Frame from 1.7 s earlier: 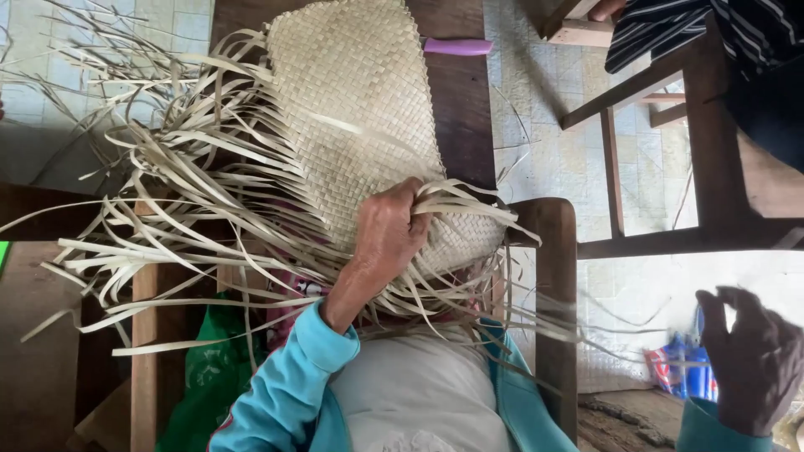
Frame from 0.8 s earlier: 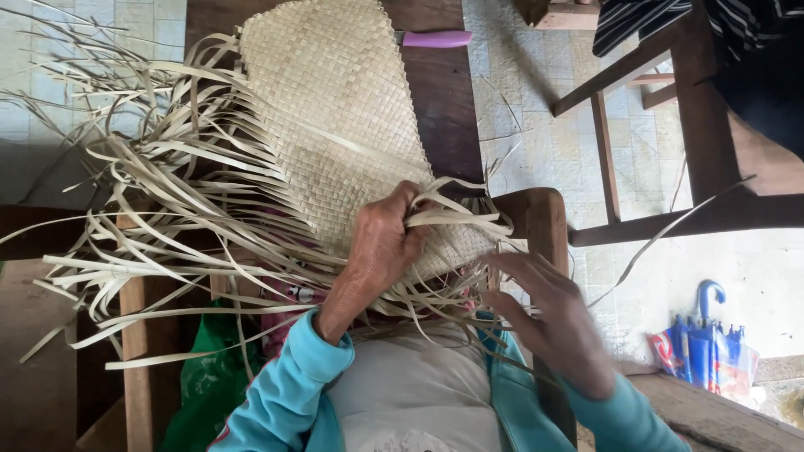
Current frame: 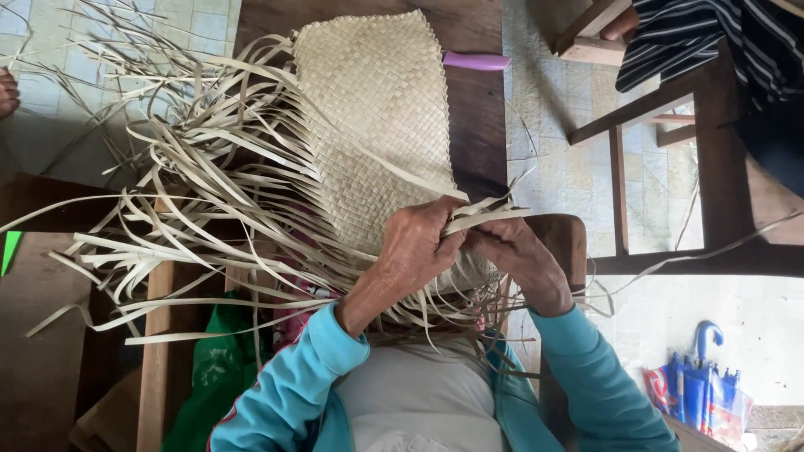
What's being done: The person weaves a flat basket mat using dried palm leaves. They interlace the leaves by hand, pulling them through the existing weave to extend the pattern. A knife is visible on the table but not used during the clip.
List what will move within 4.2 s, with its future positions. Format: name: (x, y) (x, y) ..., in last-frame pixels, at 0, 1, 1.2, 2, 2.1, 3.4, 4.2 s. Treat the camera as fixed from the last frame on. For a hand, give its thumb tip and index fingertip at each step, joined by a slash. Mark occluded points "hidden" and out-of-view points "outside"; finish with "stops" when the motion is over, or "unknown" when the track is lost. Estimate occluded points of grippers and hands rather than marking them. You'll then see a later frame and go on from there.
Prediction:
woven palm-leaf mat with loose strands: (381, 157) (385, 221) (385, 219) (383, 210) (382, 208) (386, 179) (380, 164)
left hand: (461, 224)/(461, 218) (362, 103)/(364, 112) (367, 103)/(368, 113) (355, 107)/(358, 114) (352, 109)/(355, 117) (364, 74)/(357, 74) (358, 59)/(353, 60)
right hand: (440, 233)/(444, 247) (436, 257)/(430, 242) (421, 235)/(424, 212) (425, 179)/(442, 150) (429, 181)/(439, 170) (420, 130)/(423, 130) (399, 243)/(400, 180)

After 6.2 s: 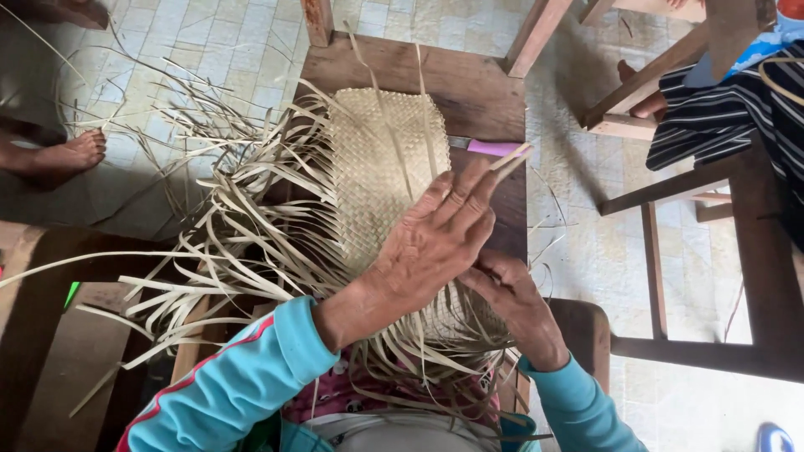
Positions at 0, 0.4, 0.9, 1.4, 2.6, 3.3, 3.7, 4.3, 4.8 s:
left hand: (458, 232)/(484, 216) (449, 267)/(452, 263) (459, 269)/(448, 266) (453, 200)/(450, 205) (47, 227)/(55, 192) (446, 255)/(447, 267) (448, 253)/(436, 268) (453, 251)/(451, 263) (462, 251)/(454, 263)
right hand: (465, 281)/(453, 268) (449, 279)/(446, 286) (446, 268)/(439, 275) (462, 267)/(461, 286) (453, 270)/(464, 290) (465, 285)/(457, 286) (460, 280)/(453, 279) (466, 276)/(462, 269) (468, 275)/(466, 279)

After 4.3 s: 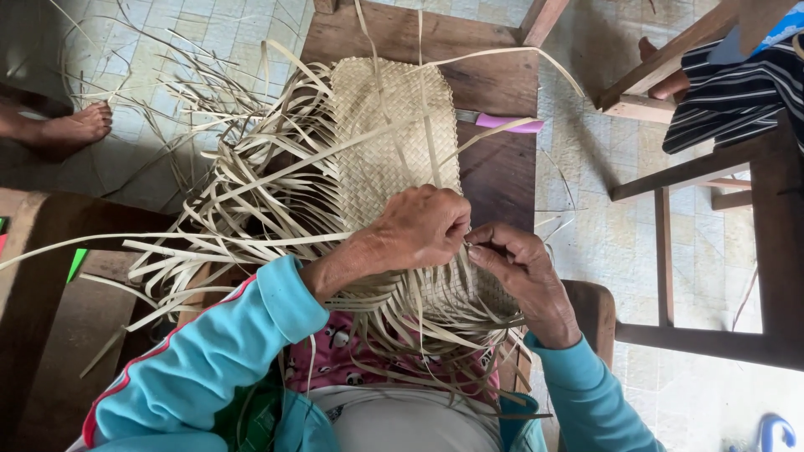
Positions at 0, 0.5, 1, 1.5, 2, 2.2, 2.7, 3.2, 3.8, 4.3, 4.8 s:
left hand: (452, 225)/(449, 238) (462, 226)/(453, 238) (455, 230)/(457, 245) (440, 264)/(438, 273) (406, 276)/(413, 277) (428, 257)/(404, 266) (462, 248)/(445, 262) (450, 254)/(452, 259) (455, 258)/(453, 262) (468, 251)/(463, 257) (442, 246)/(440, 258)
right hand: (464, 250)/(460, 242) (467, 249)/(464, 253) (476, 241)/(478, 256) (461, 250)/(462, 257) (457, 249)/(459, 257) (457, 247)/(455, 259) (456, 243)/(454, 255) (484, 248)/(487, 238) (475, 262)/(463, 266) (465, 218)/(469, 227) (465, 233)/(462, 222)

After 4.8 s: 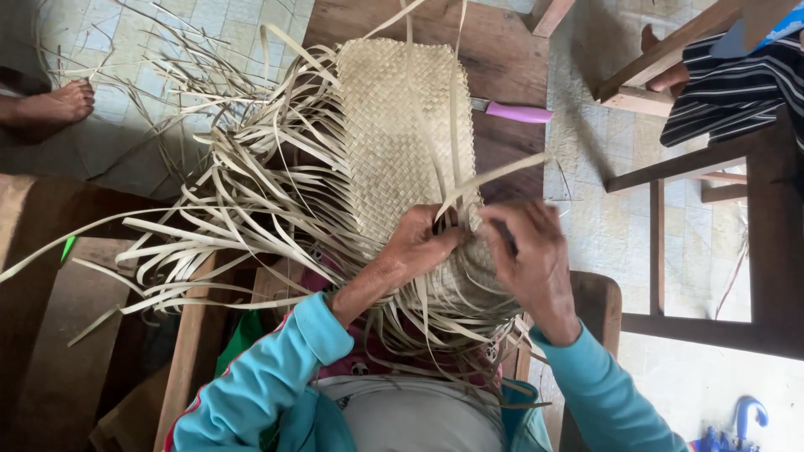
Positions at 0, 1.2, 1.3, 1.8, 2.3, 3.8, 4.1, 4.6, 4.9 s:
woven palm-leaf mat with loose strands: (412, 173) (411, 180) (409, 184) stops
left hand: (457, 236)/(456, 249) (427, 255)/(426, 267) (426, 256)/(426, 267) (432, 279)/(437, 282) (432, 273)/(434, 286) (439, 272)/(437, 275) (443, 264)/(446, 274) (438, 257)/(442, 267) (446, 264)/(444, 276)
right hand: (483, 223)/(480, 213) (483, 243)/(478, 230) (476, 248)/(471, 232) (447, 280)/(445, 273) (438, 317)/(434, 306) (486, 265)/(478, 261) (459, 269)/(457, 257) (464, 334)/(460, 338) (464, 300)/(464, 304)

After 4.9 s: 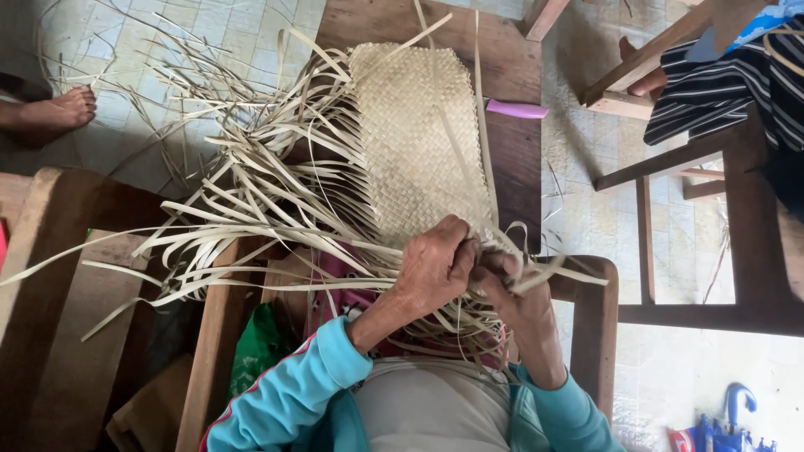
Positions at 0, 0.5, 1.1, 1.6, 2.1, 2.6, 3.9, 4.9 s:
left hand: (461, 244)/(460, 254) (476, 253)/(471, 252) (467, 233)/(470, 244) (471, 233)/(470, 237) (472, 239)/(476, 242) (481, 251)/(476, 250) (501, 253)/(501, 247) (472, 79)/(472, 83)
right hand: (478, 277)/(478, 281) (497, 237)/(487, 242) (484, 232)/(488, 233) (483, 279)/(492, 278) (511, 268)/(508, 253) (498, 230)/(508, 227) (518, 308)/(533, 293) (509, 296)/(505, 268)

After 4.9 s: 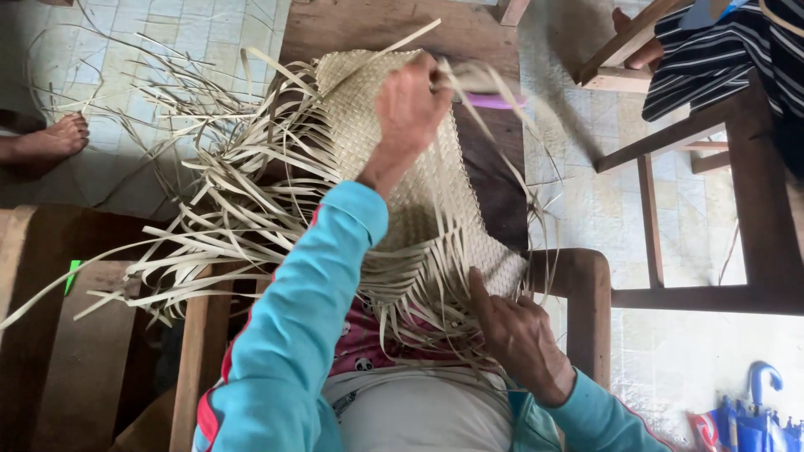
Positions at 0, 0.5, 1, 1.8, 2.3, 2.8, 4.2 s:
left hand: (437, 77)/(437, 82) (428, 55)/(424, 69) outside (463, 188)/(462, 186) unknown
right hand: (491, 300)/(480, 275) (455, 224)/(473, 244) (449, 223)/(487, 238) (461, 213)/(472, 235) (465, 213)/(493, 239) (455, 217)/(466, 235) (464, 225)/(469, 219)

